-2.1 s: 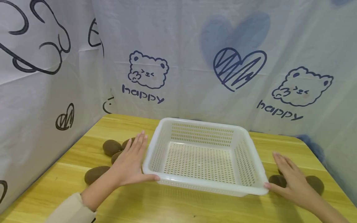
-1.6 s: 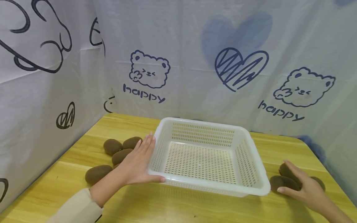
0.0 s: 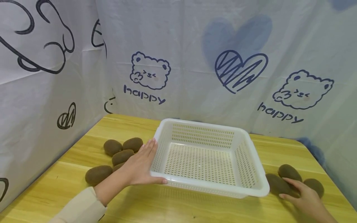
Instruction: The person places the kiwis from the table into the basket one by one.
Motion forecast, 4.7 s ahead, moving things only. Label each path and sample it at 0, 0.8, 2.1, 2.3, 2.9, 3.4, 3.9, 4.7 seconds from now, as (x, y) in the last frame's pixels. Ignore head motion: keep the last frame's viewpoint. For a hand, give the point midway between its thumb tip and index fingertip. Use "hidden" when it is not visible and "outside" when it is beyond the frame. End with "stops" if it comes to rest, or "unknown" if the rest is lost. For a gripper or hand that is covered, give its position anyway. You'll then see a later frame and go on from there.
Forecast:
brown kiwi: (279, 185) (278, 174) (246, 151) (235, 154) (210, 166) (206, 174) (207, 177) (207, 177)
right hand: (274, 183) (276, 173) (246, 151) (235, 153) (208, 164) (205, 172) (208, 170) (227, 150)

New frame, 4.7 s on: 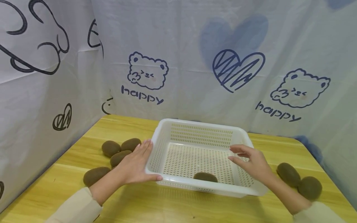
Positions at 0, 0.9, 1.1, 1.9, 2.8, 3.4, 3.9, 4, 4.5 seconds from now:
brown kiwi: (288, 174) (288, 174) (288, 174) (288, 174) (288, 172) (280, 170) (277, 170) (278, 171) (280, 167)
right hand: (225, 150) (263, 151) (270, 156) (281, 162) (282, 164) (274, 165) (271, 165) (271, 165) (273, 162)

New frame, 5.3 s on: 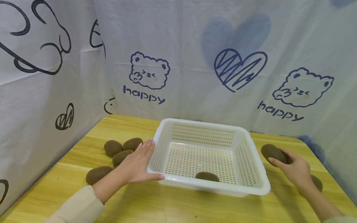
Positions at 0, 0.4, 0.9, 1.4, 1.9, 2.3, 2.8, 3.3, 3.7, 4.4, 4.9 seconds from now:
brown kiwi: (274, 154) (267, 149) (247, 151) (228, 156) (220, 168) (222, 173) stops
right hand: (268, 151) (262, 145) (243, 147) (223, 152) (215, 165) (217, 162) (233, 146) (259, 145) (284, 152) (308, 168) (309, 176)

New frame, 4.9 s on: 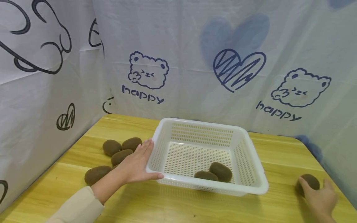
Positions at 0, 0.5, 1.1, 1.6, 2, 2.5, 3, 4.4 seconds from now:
brown kiwi: (307, 185) (307, 183) (306, 182) (303, 179) (302, 173) (297, 166) (290, 161) (238, 146)
right hand: (306, 175) (302, 179) (301, 178) (299, 173) (298, 167) (291, 159) (284, 153) (232, 143)

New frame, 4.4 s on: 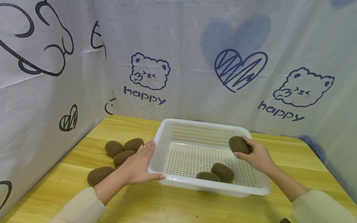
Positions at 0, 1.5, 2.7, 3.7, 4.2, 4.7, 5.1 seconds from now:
brown kiwi: (240, 146) (227, 161) stops
brown kiwi: (100, 176) (100, 176) (100, 176) (100, 176) (100, 176) (100, 175) (103, 167)
right hand: (234, 143) (224, 152) (244, 161) (250, 166) stops

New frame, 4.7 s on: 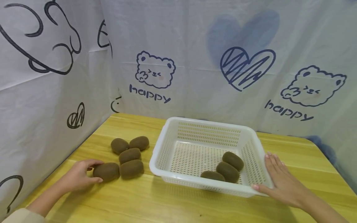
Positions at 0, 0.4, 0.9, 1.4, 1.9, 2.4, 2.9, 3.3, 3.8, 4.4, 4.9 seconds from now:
brown kiwi: (106, 172) (109, 164) (118, 153) (131, 150) (146, 148) (161, 150) (175, 152) (184, 157) (189, 164) (187, 171) (186, 171)
left hand: (107, 169) (110, 162) (117, 153) (130, 148) (143, 147) (157, 148) (171, 150) (181, 154) (185, 161) (180, 169) (185, 154)

